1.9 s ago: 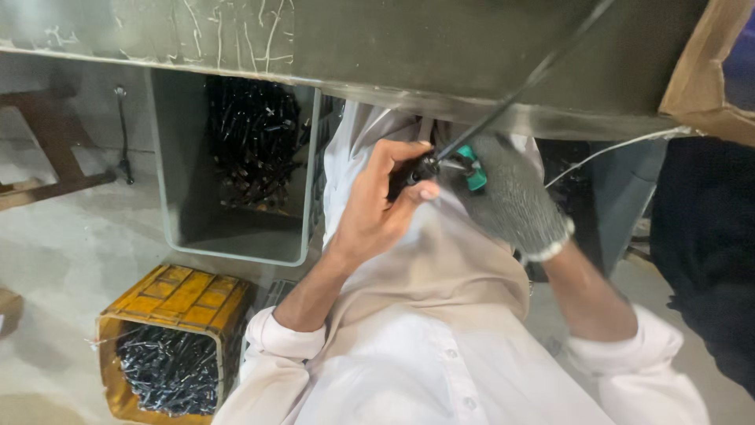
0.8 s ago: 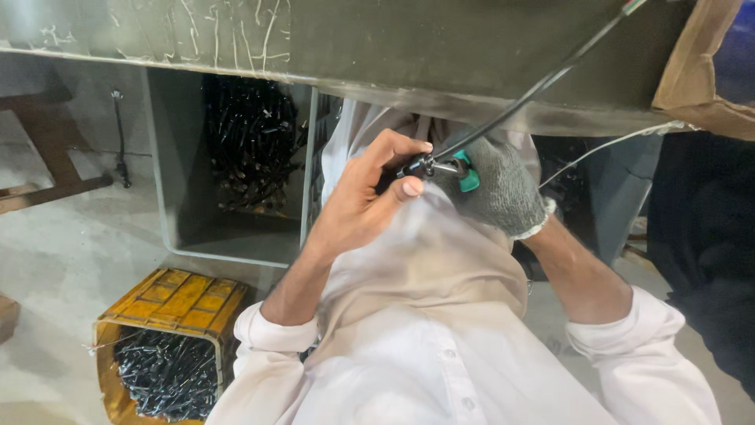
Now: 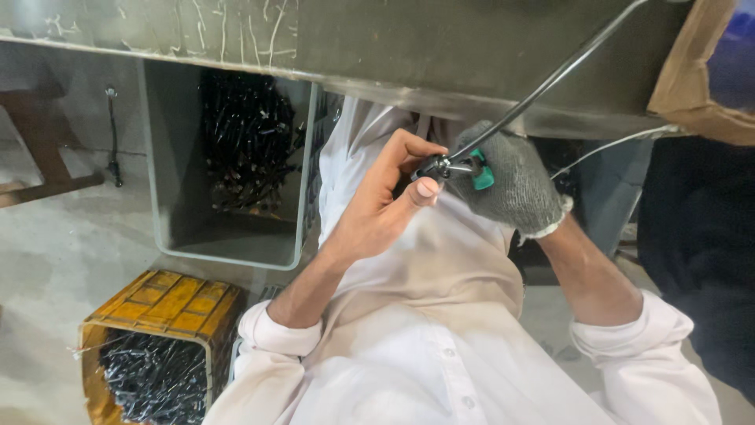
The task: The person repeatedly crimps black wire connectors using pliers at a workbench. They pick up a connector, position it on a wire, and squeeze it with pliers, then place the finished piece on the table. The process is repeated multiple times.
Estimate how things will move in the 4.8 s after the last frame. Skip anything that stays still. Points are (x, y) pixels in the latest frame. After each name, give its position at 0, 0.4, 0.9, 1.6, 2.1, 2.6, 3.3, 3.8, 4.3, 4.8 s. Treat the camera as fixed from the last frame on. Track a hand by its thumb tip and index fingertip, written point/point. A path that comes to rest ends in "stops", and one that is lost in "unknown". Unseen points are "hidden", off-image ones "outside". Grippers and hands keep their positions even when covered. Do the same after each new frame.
teal-handled needle-nose pliers: (479, 170) (445, 172) (526, 34) (544, 27) (544, 27) (544, 27) (544, 27) (544, 27) (535, 146) (506, 167)
black cable with connector: (519, 109) (474, 91) hidden hidden hidden hidden hidden hidden hidden hidden
black cable with connector: hidden hidden hidden (501, 174) (430, 148) (538, 93) (578, 159) (538, 119) (508, 62) (534, 115)
left hand: (438, 183)/(440, 160) (413, 173)/(390, 144) (279, 54)/(227, 21) (476, 142)/(495, 107) (376, 144)/(355, 131) (437, 173)/(440, 147) (450, 184)/(460, 155) (448, 180)/(466, 150) (445, 156)/(424, 90) (446, 187)/(434, 146)
right hand: (453, 175)/(460, 147) (417, 187)/(425, 152) (476, 69)/outside (531, 163)/(558, 120) (447, 186)/(452, 135) (491, 144)/(477, 141) (452, 188)/(480, 161) (456, 168)/(472, 153) (482, 126)/(540, 84) (468, 156)/(471, 146)

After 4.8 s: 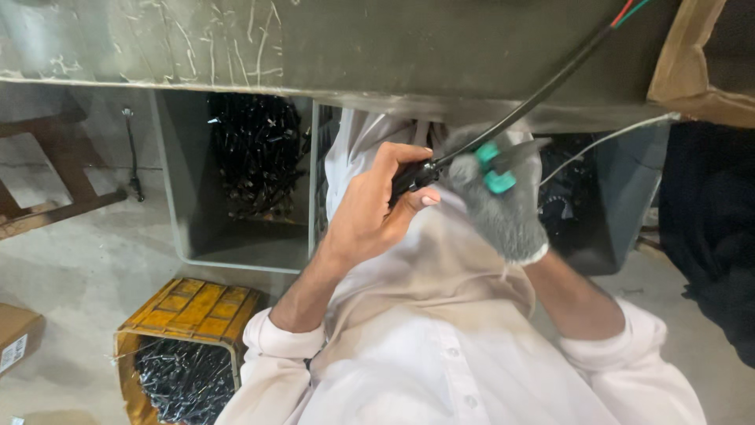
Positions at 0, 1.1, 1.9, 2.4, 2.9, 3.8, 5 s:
teal-handled needle-nose pliers: (494, 168) (457, 179) (464, 172) (510, 30) (519, 31) stops
black cable with connector: (513, 116) (490, 96) (287, 210) hidden hidden hidden hidden
black cable with connector: hidden hidden hidden hidden outside (418, 165) (559, 141)
left hand: (432, 193)/(418, 153) (429, 165)/(415, 131) (293, 198)/(247, 171) unknown
right hand: (454, 160)/(458, 149) (437, 191)/(451, 165) (433, 188)/(447, 141) (469, 68)/outside (522, 89)/(564, 39) (445, 189)/(451, 145) (437, 186)/(445, 143)

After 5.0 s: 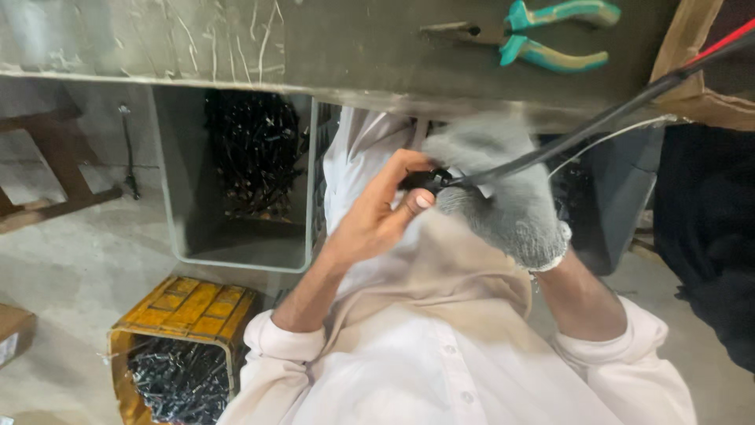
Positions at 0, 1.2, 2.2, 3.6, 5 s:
teal-handled needle-nose pliers: (521, 34) (514, 150) (468, 172) (452, 165) (518, 36)
black cable with connector: (560, 144) (487, 90) (509, 129) (475, 111) hidden
left hand: (430, 195)/(432, 169) (424, 180)/(408, 132) (427, 199)/(421, 170) (416, 172)/(406, 139) unknown
right hand: (437, 188)/(447, 145) (495, 107)/(511, 97) (455, 171)/(456, 154) (436, 170)/(435, 143) (489, 128)/(523, 84)

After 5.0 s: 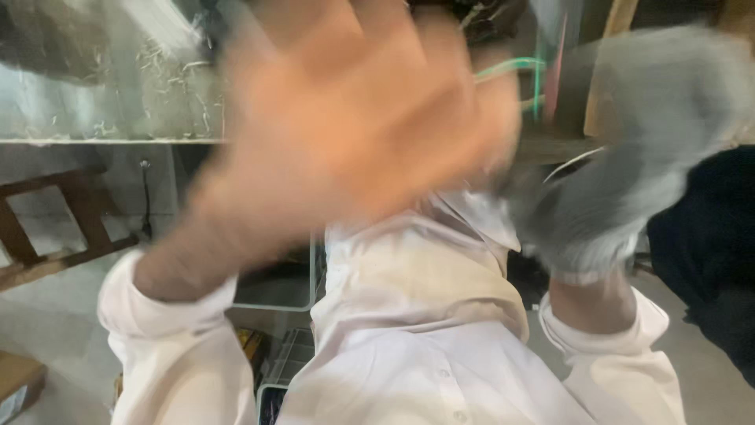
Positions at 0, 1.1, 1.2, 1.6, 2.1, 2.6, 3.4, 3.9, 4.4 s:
teal-handled needle-nose pliers: (501, 85) (501, 85) (501, 85) (501, 85) (501, 85) (501, 85) (480, 201) (437, 209) (443, 220)
black cable with connector: hidden (478, 155) (489, 158) (515, 191) (501, 184) (494, 160) (486, 160) (475, 157) (459, 143)
right hand: (452, 167)/(473, 132) (443, 186)/(440, 177) (447, 188)/(443, 177) (425, 212)/(433, 186) (405, 228)/(415, 201) (412, 216)/(429, 198) (435, 193)/(433, 191) (427, 214)/(428, 191) (420, 231)/(424, 202)

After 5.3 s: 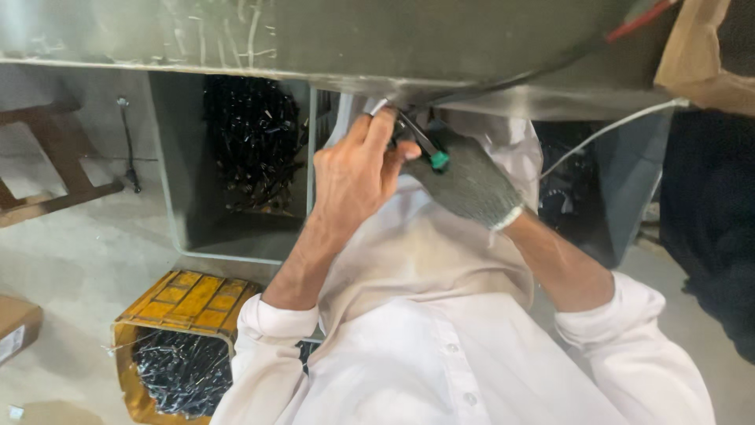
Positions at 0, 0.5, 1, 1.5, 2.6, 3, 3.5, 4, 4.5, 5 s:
teal-handled needle-nose pliers: (434, 153) (465, 167) (515, 15) (527, 14) (527, 14) (527, 14) (527, 14) (527, 14) (517, 52) (511, 163)
black cable with connector: (490, 87) (315, 182) hidden hidden hidden hidden hidden hidden hidden hidden
black cable with connector: hidden hidden hidden hidden (450, 171) (548, 132) (566, 149) (525, 108) (502, 62) (524, 109)
left hand: (419, 151)/(393, 111) (348, 178)/(297, 152) outside unknown
right hand: (413, 161)/(421, 142) (435, 179)/(447, 144) (464, 52)/outside (517, 17)/outside (463, 136)/(455, 132) (445, 168)/(451, 140) (434, 190)/(454, 156) (448, 168)/(468, 152) (482, 114)/(510, 87) (466, 150)/(467, 142)

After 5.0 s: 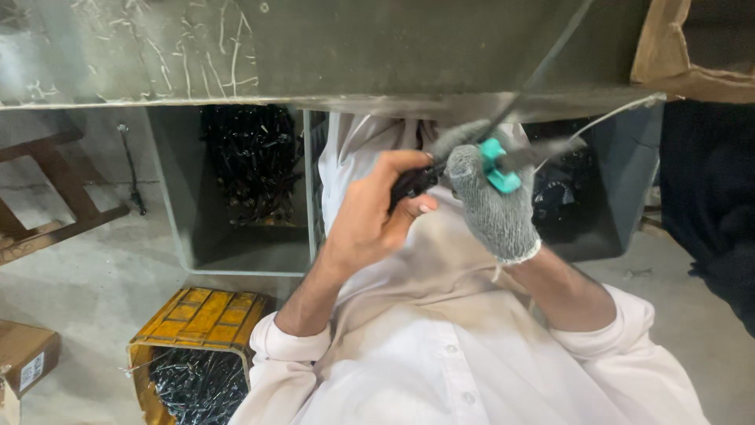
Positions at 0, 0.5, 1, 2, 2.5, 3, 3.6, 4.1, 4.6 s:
teal-handled needle-nose pliers: (498, 166) (458, 164) (452, 182) (447, 163) (462, 69) (477, 19) (482, 24) stops
black cable with connector: (505, 113) (494, 116) (469, 87) (466, 82) (242, 177) hidden hidden hidden hidden
black cable with connector: hidden hidden hidden hidden hidden hidden (381, 161) (316, 168) (545, 133)
left hand: (434, 200)/(418, 159) (420, 201)/(410, 164) (421, 170)/(402, 137) (427, 163)/(398, 124) (273, 172)/(211, 169) unknown
right hand: (453, 157)/(454, 148) (439, 173)/(442, 143) (429, 192)/(447, 168) (426, 177)/(428, 141) (428, 94)/(452, 47) (443, 63)/outside (443, 169)/(442, 139) (428, 186)/(423, 159) (443, 161)/(442, 140)

